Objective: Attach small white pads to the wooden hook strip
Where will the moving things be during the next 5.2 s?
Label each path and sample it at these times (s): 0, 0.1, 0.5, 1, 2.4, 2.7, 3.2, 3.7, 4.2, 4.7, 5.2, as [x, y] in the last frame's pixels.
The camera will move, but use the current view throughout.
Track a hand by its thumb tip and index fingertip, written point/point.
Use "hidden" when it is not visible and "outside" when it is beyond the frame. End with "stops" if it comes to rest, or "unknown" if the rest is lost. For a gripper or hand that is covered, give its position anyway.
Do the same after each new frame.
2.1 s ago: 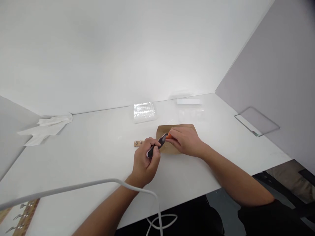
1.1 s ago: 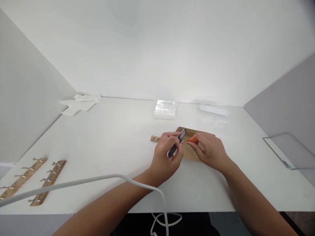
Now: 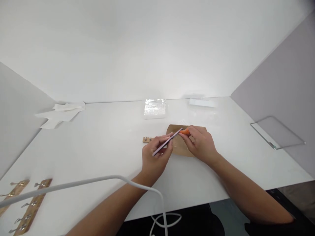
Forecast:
right hand: [182, 133]/[185, 139] [181, 133]/[185, 138] [181, 133]/[181, 137] [178, 134]/[185, 139] [179, 135]/[179, 137] [179, 134]/[181, 138] [179, 134]/[180, 137] [178, 136]/[179, 139] [179, 135]/[182, 140] stops

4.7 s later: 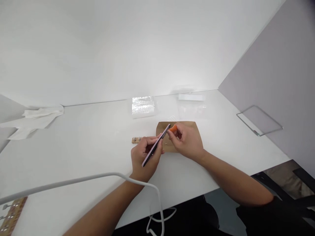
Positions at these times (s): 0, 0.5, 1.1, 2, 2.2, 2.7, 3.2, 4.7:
black nail file: [157, 144] [157, 147] [157, 147] [157, 145] [156, 146] [156, 142] [160, 146] [161, 137]
left hand: [161, 143]/[159, 145] [163, 144]/[159, 146] [163, 144]/[160, 145] [163, 143]/[159, 146] [163, 142]/[159, 145] [162, 143]/[160, 141] [165, 146]/[162, 140] [164, 144]/[161, 134]
right hand: [167, 134]/[173, 140] [167, 135]/[173, 140] [168, 135]/[173, 141] [167, 135]/[173, 141] [166, 136]/[172, 142] [173, 128]/[172, 130] [170, 131]/[170, 132] [167, 138]/[171, 146]

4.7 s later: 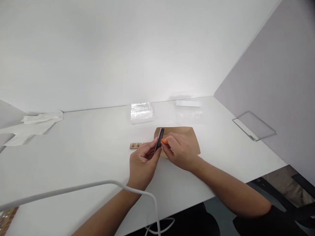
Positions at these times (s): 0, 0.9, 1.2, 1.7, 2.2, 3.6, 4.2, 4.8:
right hand: [165, 143]/[169, 151] [166, 142]/[172, 148] [166, 142]/[173, 149] [166, 141]/[174, 148] [166, 141]/[173, 149] [165, 142]/[173, 149] [165, 143]/[173, 150] [167, 140]/[171, 142]

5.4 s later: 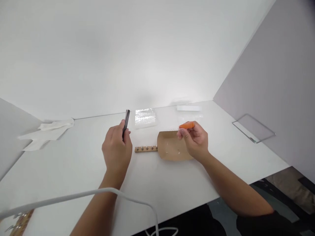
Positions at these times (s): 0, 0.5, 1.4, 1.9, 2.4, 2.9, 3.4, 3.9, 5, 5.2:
black nail file: [125, 126] [147, 135] [159, 138] [162, 139] [162, 142] [161, 144] [158, 142] [132, 130] [128, 144] [128, 144]
tiny translucent nail tip: [179, 128] [174, 131] [170, 135] hidden hidden hidden [169, 134] [172, 131] [178, 125] [174, 129]
left hand: [126, 130]/[125, 120] [146, 137]/[149, 130] [155, 145]/[161, 138] [159, 147]/[165, 139] [160, 147]/[166, 140] [161, 147]/[166, 140] [157, 145]/[161, 138] [131, 134]/[133, 129] [163, 147]/[169, 146] [165, 148]/[169, 149]
right hand: [180, 127]/[180, 129] [176, 132]/[176, 134] [171, 136]/[174, 139] [169, 137]/[173, 140] [168, 139]/[172, 143] [167, 140]/[171, 144] [170, 136]/[173, 140] [175, 133]/[175, 134] [179, 126]/[180, 128] [175, 130]/[176, 131]

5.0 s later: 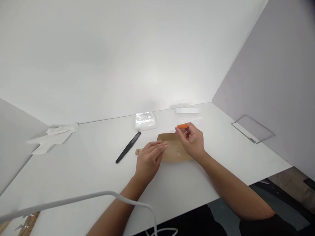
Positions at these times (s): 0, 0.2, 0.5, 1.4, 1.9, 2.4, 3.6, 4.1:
tiny translucent nail tip: [176, 128] [172, 132] [171, 132] [169, 134] [162, 147] [164, 150] stops
left hand: [162, 150]/[168, 148] [164, 151]/[167, 152] [160, 153]/[170, 149] [161, 154]/[166, 151] [161, 149]/[164, 151] [164, 150]/[169, 150] [163, 150]/[166, 154] [163, 150]/[165, 155]
right hand: [177, 129]/[178, 131] [173, 133]/[174, 134] [173, 133]/[174, 134] [170, 136]/[172, 138] [168, 147]/[172, 154] [166, 152]/[173, 159] [164, 153]/[166, 148] [164, 154]/[164, 150]

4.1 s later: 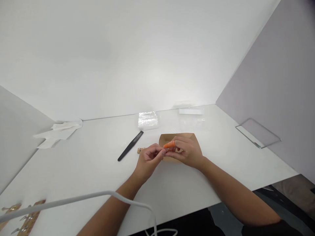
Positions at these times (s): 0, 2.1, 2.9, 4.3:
left hand: [166, 150]/[167, 155] [164, 149]/[168, 146] [167, 151]/[167, 155] [167, 151]/[163, 153]
right hand: [166, 154]/[167, 150] [168, 153]/[189, 124] [169, 153]/[185, 136] [168, 154]/[178, 126]

